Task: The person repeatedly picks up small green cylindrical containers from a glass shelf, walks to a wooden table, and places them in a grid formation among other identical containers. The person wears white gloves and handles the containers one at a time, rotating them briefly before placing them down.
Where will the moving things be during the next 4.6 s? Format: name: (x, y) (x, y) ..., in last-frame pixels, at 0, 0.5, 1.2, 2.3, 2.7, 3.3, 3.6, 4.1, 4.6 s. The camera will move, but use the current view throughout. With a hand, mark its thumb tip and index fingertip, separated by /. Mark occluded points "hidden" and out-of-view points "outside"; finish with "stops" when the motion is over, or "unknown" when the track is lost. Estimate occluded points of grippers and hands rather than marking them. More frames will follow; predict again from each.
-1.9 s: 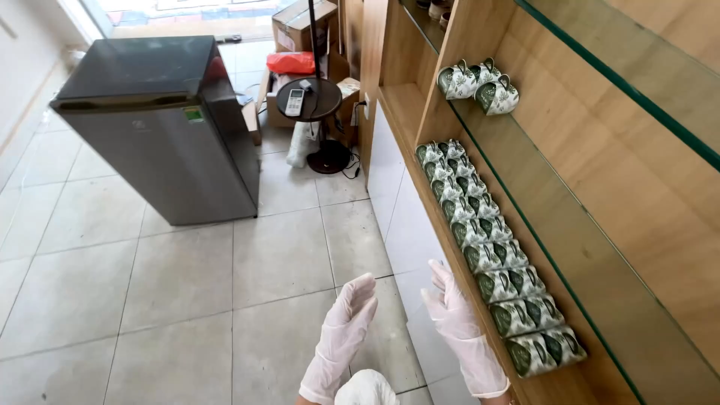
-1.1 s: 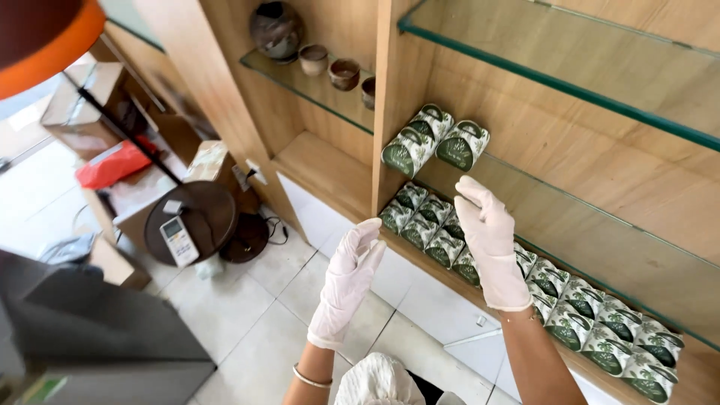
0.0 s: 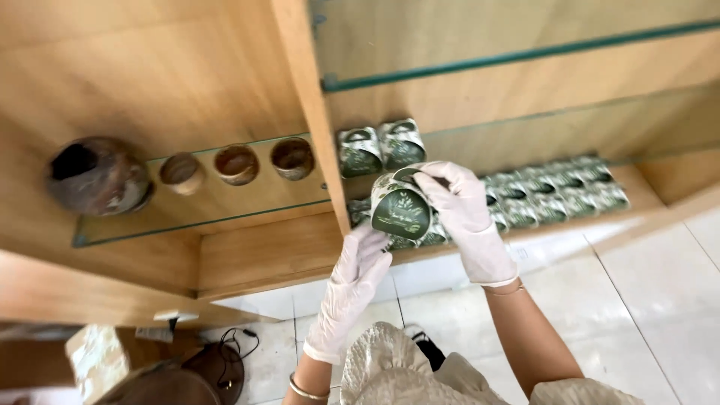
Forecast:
green leaf-patterned gift box: (402, 207) (549, 293) (675, 348) (622, 287) (611, 284) (612, 295) (605, 296) (632, 302) (588, 279)
left hand: (389, 262)/(375, 222) (542, 331)/(534, 250) outside/(659, 297) (627, 346)/(579, 244) (592, 294)/(583, 256) (590, 297)/(590, 272) (577, 297)/(570, 271) (614, 352)/(608, 289) (583, 330)/(524, 239)
right hand: (418, 179)/(412, 174) (610, 269)/(584, 260) outside/(693, 334) (603, 382)/(707, 348) (630, 366)/outside (645, 335)/(668, 287) (647, 335)/(659, 287) (576, 307)/outside (542, 317)/(703, 367)

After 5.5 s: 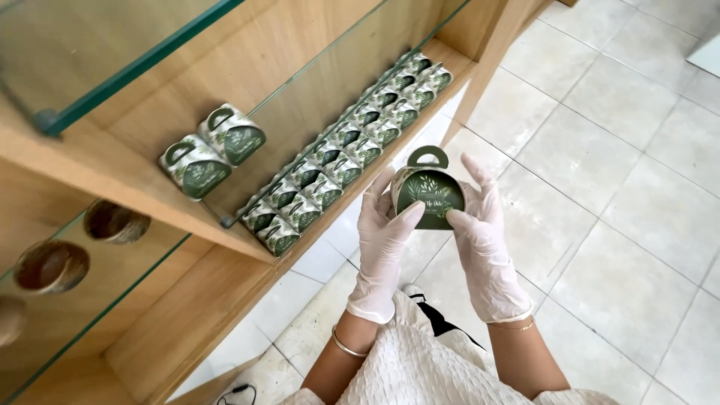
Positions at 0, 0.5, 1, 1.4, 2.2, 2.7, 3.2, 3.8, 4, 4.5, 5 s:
green leaf-patterned gift box: (428, 195) (533, 159) outside outside outside outside outside outside outside outside outside
left hand: (418, 208)/(394, 171) (526, 167)/(505, 134) (708, 96)/(685, 81) outside outside outside outside outside outside outside outside
right hand: (447, 215)/(465, 158) (548, 179)/(563, 141) outside outside outside outside outside outside outside outside outside

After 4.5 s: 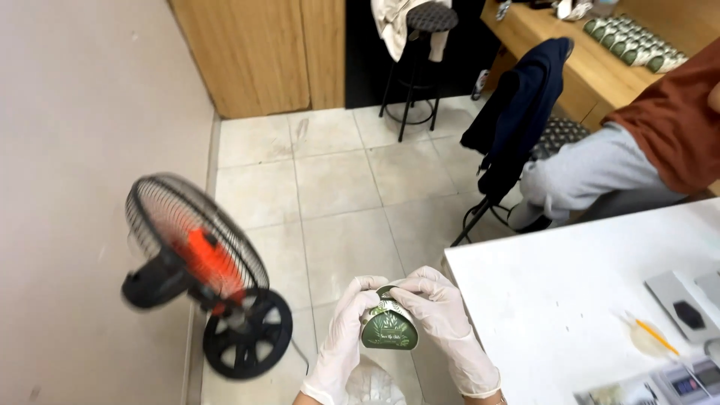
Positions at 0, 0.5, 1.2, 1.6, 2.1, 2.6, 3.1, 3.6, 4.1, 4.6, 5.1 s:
green leaf-patterned gift box: (389, 323) (394, 167) (416, 57) (433, 25) (490, 23) (552, 15) (612, 24) (655, 50) (654, 64) stops
left hand: (372, 297)/(382, 286) (391, 144)/(397, 146) (413, 40)/(417, 50) (427, 9)/(434, 24) (486, 8)/(491, 27) (546, 7)/(548, 18) (590, 18)/(597, 24) (620, 32)/(625, 36) (635, 38)/(639, 42) (635, 40)/(638, 45) (639, 40)/(642, 40)
right hand: (395, 296)/(392, 292) (398, 159)/(395, 155) (424, 55)/(423, 53) (442, 24)/(443, 24) (500, 23)/(500, 24) (561, 15)/(562, 14) (618, 26)/(620, 26) (658, 52)/(661, 51) (656, 66)/(658, 64) stops

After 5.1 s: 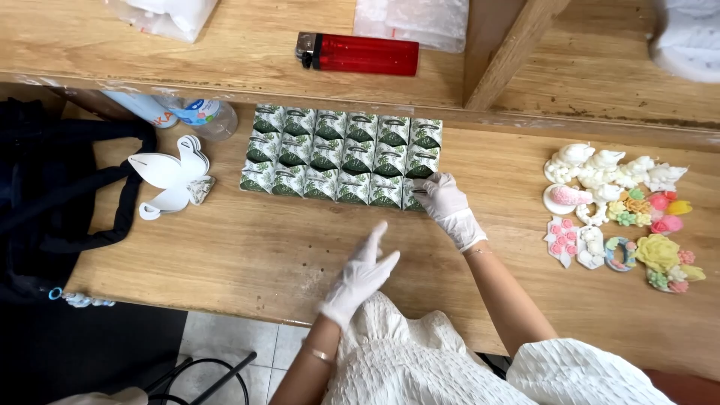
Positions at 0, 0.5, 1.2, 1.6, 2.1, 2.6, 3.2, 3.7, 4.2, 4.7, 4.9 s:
left hand: (398, 257)/(383, 222) (388, 207)/(392, 167) (379, 188)/(391, 182) (352, 208)/(352, 159) (346, 195)/(349, 168) (340, 187)/(349, 164) (306, 205)/(230, 172) (309, 199)/(237, 171) (356, 246)/(335, 210) (327, 330)/(289, 305) (312, 359)/(278, 344)
right hand: (416, 197)/(417, 186) (422, 209)/(430, 175) (422, 204)/(429, 179) (422, 212)/(442, 175) (418, 217)/(433, 182) (418, 219)/(432, 182) (417, 223)/(446, 185) (415, 222)/(440, 186) (385, 247)/(397, 208) (325, 314)/(308, 285) (310, 337)/(288, 315)

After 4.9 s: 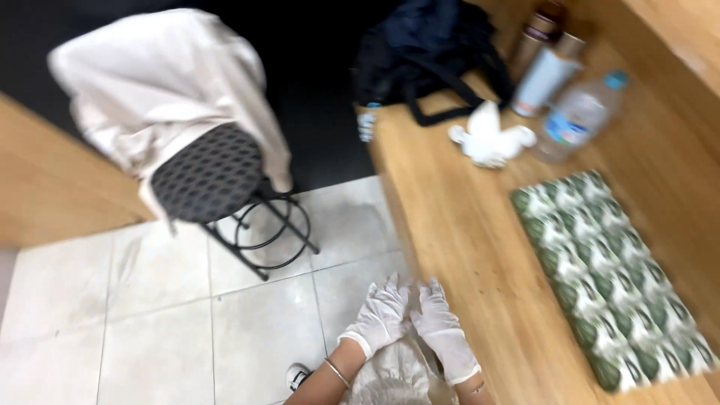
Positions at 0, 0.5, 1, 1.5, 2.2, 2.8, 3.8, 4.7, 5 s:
left hand: (408, 323)/(405, 286) (240, 332)/(212, 298) (103, 376)/(58, 379) outside outside outside unknown
right hand: (414, 311)/(422, 283) (258, 317)/(251, 283) (117, 363)/(94, 345) outside outside outside unknown

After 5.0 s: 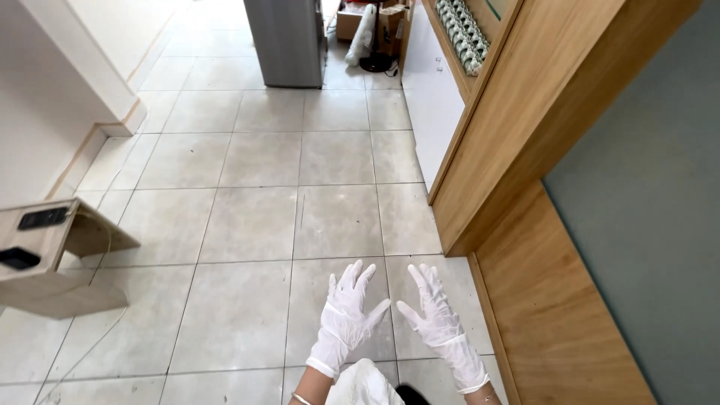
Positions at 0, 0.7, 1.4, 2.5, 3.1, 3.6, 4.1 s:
left hand: (388, 306)/(370, 267) (406, 122)/(397, 99) (383, 34)/(383, 18) outside outside outside outside
right hand: (400, 308)/(415, 268) (421, 126)/(430, 107) (397, 46)/(405, 34) outside outside outside outside

